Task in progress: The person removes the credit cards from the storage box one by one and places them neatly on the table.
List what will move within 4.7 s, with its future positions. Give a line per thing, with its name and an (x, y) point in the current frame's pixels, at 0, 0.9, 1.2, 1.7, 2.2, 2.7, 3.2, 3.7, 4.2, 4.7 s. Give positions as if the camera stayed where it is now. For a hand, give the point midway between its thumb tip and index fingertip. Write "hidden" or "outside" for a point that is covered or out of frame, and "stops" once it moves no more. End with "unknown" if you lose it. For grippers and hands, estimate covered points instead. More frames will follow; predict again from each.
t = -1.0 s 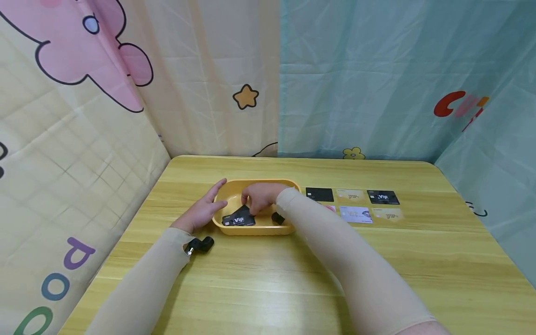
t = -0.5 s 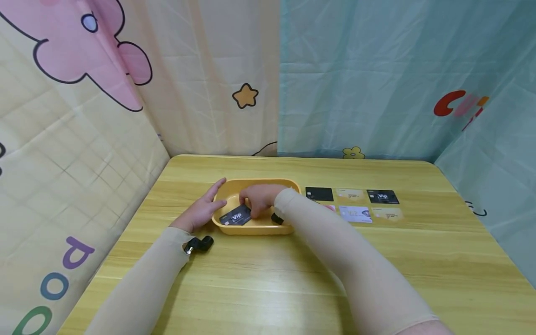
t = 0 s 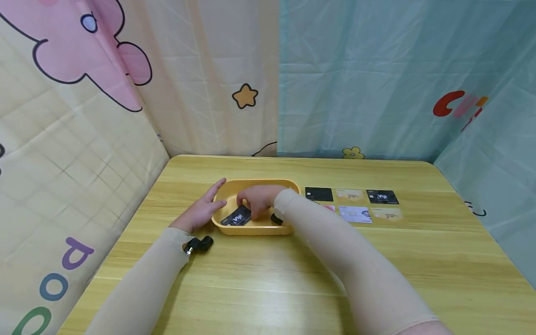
black VIP card: (237, 217) (236, 214) (236, 212) (239, 204) (264, 188) (304, 190) (326, 212) (324, 230) stops
right hand: (245, 214) (243, 209) (242, 205) (246, 199) (273, 185) (315, 191) (338, 214) (336, 232) (333, 236) (333, 236)

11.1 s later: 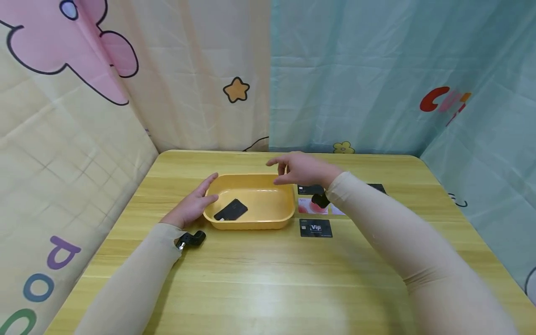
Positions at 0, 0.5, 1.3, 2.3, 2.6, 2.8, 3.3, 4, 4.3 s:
right hand: (268, 176) (235, 189) (234, 203) (236, 209) stops

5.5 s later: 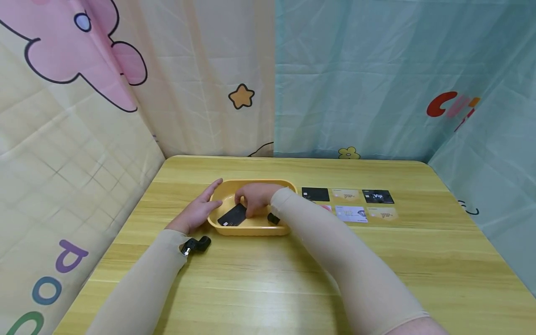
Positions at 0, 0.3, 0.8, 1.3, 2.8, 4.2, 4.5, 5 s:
plain black chip card: (233, 215) (232, 215) (232, 214) (232, 213) (266, 189) (360, 229) (359, 232) (357, 234)
right hand: (239, 212) (240, 212) (240, 210) (238, 208) (275, 185) (371, 228) (370, 234) (367, 236)

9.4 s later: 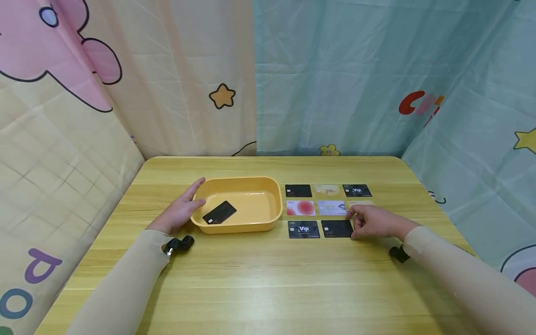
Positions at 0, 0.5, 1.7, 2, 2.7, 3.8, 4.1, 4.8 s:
right hand: (347, 230) (348, 230) (246, 182) (231, 186) (224, 206) (224, 212) stops

